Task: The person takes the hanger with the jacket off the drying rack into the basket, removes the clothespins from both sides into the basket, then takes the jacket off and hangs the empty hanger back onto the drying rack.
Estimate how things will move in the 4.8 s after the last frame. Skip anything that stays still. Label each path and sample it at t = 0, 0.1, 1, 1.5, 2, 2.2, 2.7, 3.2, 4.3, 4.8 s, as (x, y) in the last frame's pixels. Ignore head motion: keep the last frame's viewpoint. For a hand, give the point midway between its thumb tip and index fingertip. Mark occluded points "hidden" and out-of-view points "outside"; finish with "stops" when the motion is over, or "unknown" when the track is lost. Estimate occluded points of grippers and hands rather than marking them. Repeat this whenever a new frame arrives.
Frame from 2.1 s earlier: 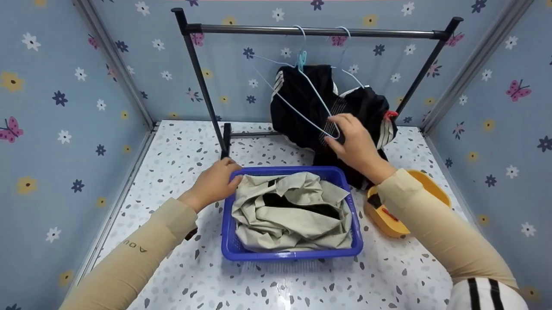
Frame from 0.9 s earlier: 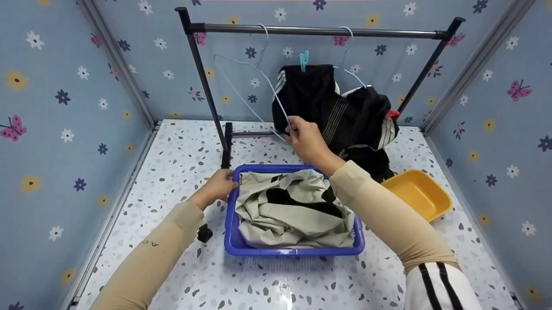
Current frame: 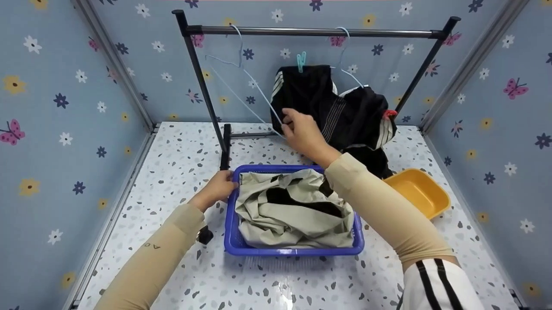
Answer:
light blue wire hanger: (341, 77) (341, 77) (341, 77) (341, 77) (341, 77) (341, 77) (337, 79) (346, 67) (348, 82) (347, 88)
black jacket with white stripes: (335, 117) (335, 117) (335, 117) (335, 117) (335, 117) (335, 117) (330, 122) (336, 115) (340, 129) (338, 132)
red clothespin: (390, 113) (390, 113) (390, 113) (390, 113) (390, 113) (390, 113) (392, 110) (404, 102) (424, 112) (422, 117)
teal clothespin: (301, 61) (301, 61) (301, 61) (301, 61) (301, 61) (301, 61) (295, 67) (301, 56) (296, 78) (291, 85)
left hand: (234, 179) (233, 179) (233, 176) (233, 176) (234, 176) (234, 176) (233, 177) (234, 176) (235, 166) (262, 109)
right hand: (277, 113) (287, 109) (365, 86) (370, 98) (366, 104) (366, 105) (370, 104) (382, 95) (397, 105) (393, 110)

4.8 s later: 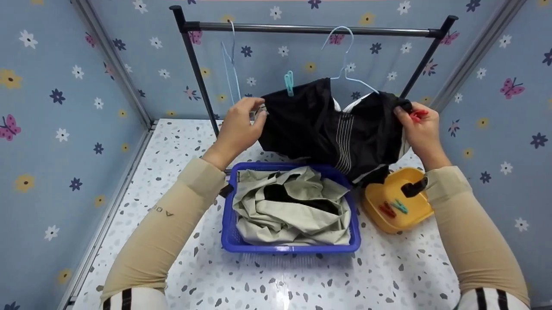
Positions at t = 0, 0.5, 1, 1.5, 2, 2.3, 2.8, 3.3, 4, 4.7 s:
light blue wire hanger: (344, 86) (338, 88) (327, 77) (312, 106) (300, 148) (296, 162) (294, 172) stops
black jacket with white stripes: (334, 129) (330, 132) (316, 131) (308, 154) (300, 183) (301, 189) stops
red clothespin: (418, 115) (417, 114) (410, 108) (397, 132) (379, 169) (372, 181) (364, 190) (367, 184) (365, 185) (382, 172)
teal clothespin: (289, 83) (282, 88) (264, 75) (251, 109) (246, 153) (245, 168) (248, 179) (245, 184) stops
left hand: (260, 106) (259, 99) (240, 91) (228, 127) (223, 166) (224, 180) (230, 190) (231, 193) stops
right hand: (390, 108) (387, 108) (382, 102) (367, 127) (354, 163) (349, 177) (345, 185) (354, 183) (361, 180) (379, 165)

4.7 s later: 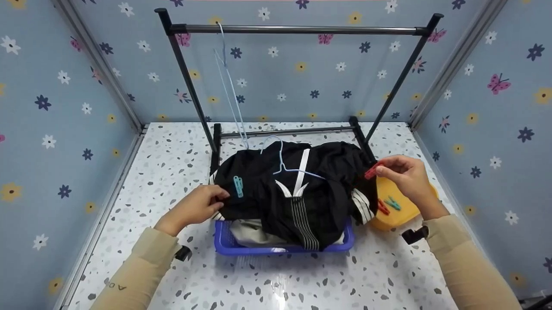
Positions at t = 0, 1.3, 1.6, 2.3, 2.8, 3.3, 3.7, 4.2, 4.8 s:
red clothespin: (373, 171) (394, 181) (394, 188) (393, 195) (396, 199) stops
right hand: (370, 163) (383, 178) (384, 186) (384, 192) (384, 173) (369, 152) (349, 145) (314, 145) (268, 154)

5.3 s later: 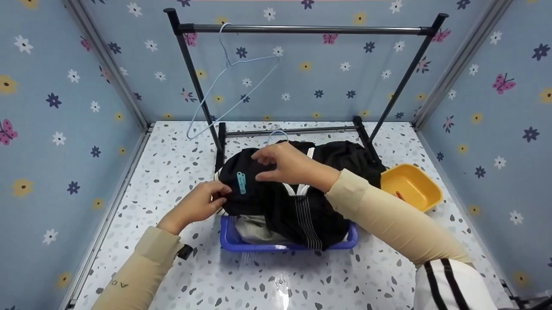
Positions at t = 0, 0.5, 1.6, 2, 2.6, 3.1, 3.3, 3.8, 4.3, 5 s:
teal clothespin: (241, 183) (241, 183) (240, 180) (240, 179) (244, 168) (262, 157) (273, 153) (296, 150) (315, 147) (344, 144)
right hand: (249, 164) (239, 170) (233, 179) (234, 178) (237, 168) (254, 156) (264, 152) (287, 147) (306, 143) (334, 141)

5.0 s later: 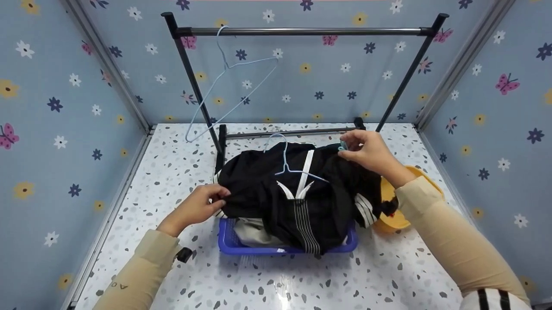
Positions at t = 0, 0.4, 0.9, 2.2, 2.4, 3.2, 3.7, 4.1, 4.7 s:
teal clothespin: (342, 146) (360, 146) (377, 152) (396, 197) (397, 199) (397, 206) hidden hidden hidden
right hand: (333, 144) (351, 144) (367, 149) (388, 190) (388, 192) (382, 164) (349, 147) (321, 152) (302, 166)

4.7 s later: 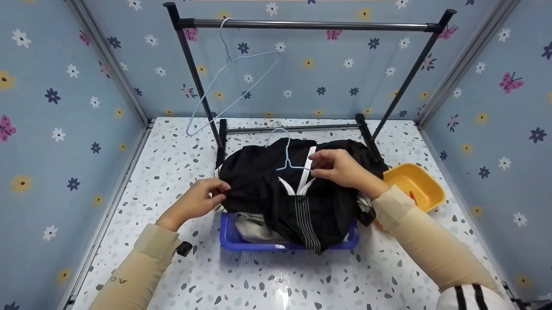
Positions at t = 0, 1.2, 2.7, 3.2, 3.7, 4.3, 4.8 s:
light blue wire hanger: (288, 171) (286, 172) (317, 152) (309, 152) (288, 146) (280, 122) (290, 93)
left hand: (221, 191) (239, 185) (224, 184) (227, 184) (231, 189) (233, 195) (232, 196)
right hand: (304, 162) (281, 163) (319, 139) (313, 135) (294, 125) (285, 100) (296, 69)

